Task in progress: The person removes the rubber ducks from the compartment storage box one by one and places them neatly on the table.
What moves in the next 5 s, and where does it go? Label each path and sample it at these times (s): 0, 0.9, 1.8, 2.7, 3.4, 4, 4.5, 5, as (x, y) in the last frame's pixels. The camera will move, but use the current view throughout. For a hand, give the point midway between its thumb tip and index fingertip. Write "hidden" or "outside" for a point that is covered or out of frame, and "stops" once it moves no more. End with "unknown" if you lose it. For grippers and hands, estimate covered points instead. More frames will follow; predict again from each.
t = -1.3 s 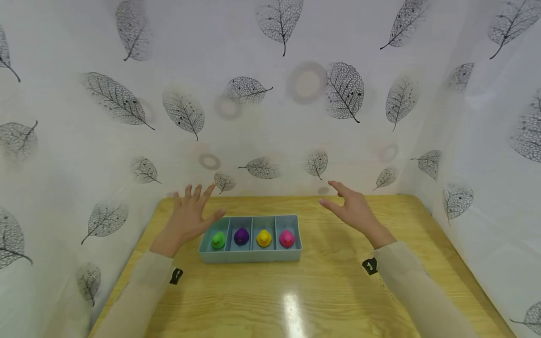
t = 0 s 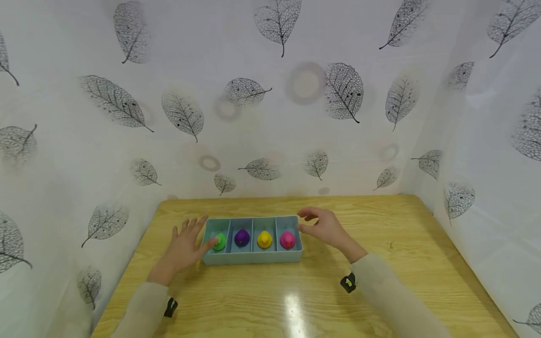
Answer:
pink rubber duck: (287, 240) (287, 240) (287, 240) (288, 241) (287, 240) (288, 233) (294, 224) (303, 221)
right hand: (298, 221) (290, 234) (288, 240) (287, 242) (287, 243) (288, 236) (294, 228) (302, 224)

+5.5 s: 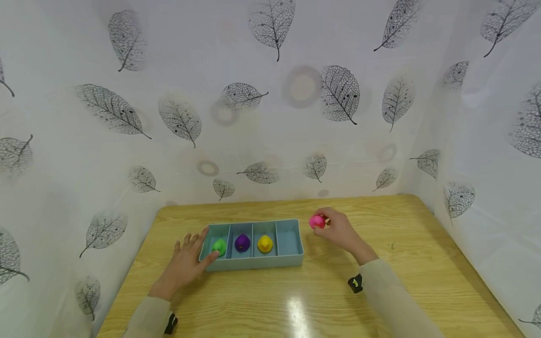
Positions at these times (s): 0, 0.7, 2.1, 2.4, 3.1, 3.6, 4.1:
pink rubber duck: (317, 222) (328, 222) (330, 228) stops
right hand: (314, 225) (326, 223) (325, 229) (325, 230) (326, 230) (324, 220) (307, 218)

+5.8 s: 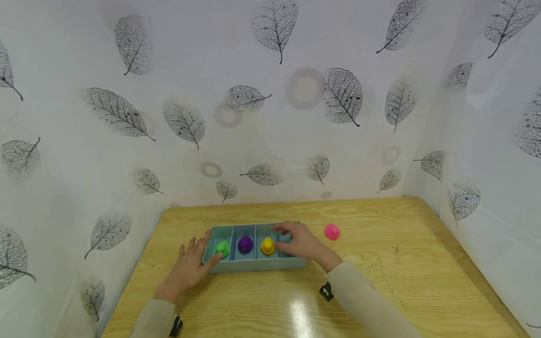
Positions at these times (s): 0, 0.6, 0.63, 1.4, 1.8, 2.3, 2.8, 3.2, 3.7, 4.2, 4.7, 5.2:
yellow rubber duck: (268, 246) (268, 246) (268, 246) (268, 246) (267, 246) (267, 246) (267, 246) (266, 245) (269, 239) (279, 230) (293, 228) (310, 223)
right hand: (273, 238) (269, 242) (269, 242) (267, 245) (266, 247) (266, 248) (266, 248) (266, 247) (268, 241) (278, 233) (292, 231) (308, 225)

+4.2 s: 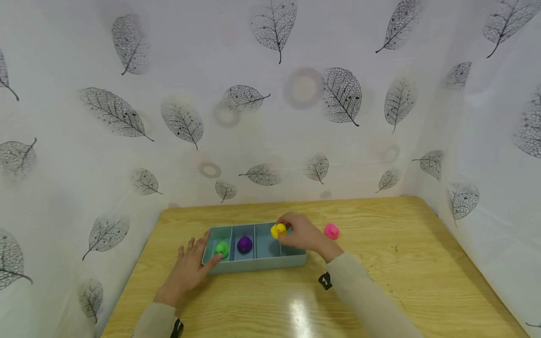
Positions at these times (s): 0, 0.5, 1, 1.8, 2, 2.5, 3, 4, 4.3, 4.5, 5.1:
yellow rubber duck: (278, 230) (292, 228) (310, 223) (334, 218) (339, 218) (347, 221) (350, 223) (350, 227) stops
right hand: (277, 233) (291, 231) (308, 225) (332, 219) (337, 219) (346, 221) (348, 224) (349, 228) stops

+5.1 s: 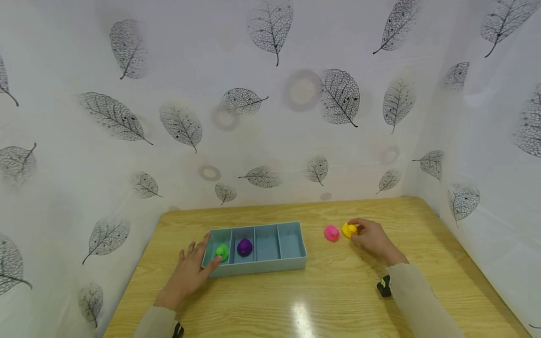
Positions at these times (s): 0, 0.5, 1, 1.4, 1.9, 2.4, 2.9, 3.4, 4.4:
right hand: (350, 232) (348, 226) (335, 218) (322, 219) (302, 222) (286, 227) (265, 234) (252, 241) (241, 246)

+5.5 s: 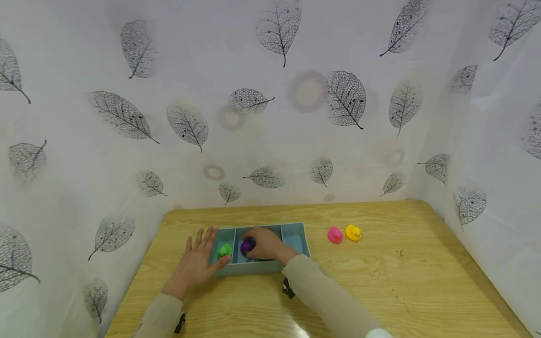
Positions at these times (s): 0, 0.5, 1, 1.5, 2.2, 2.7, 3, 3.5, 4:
purple rubber duck: (247, 247) (247, 247) (246, 247) (247, 242) (251, 235) (258, 232) (264, 230) (274, 227) (284, 225)
right hand: (244, 248) (244, 248) (244, 248) (245, 244) (248, 237) (254, 235) (260, 233) (270, 230) (280, 228)

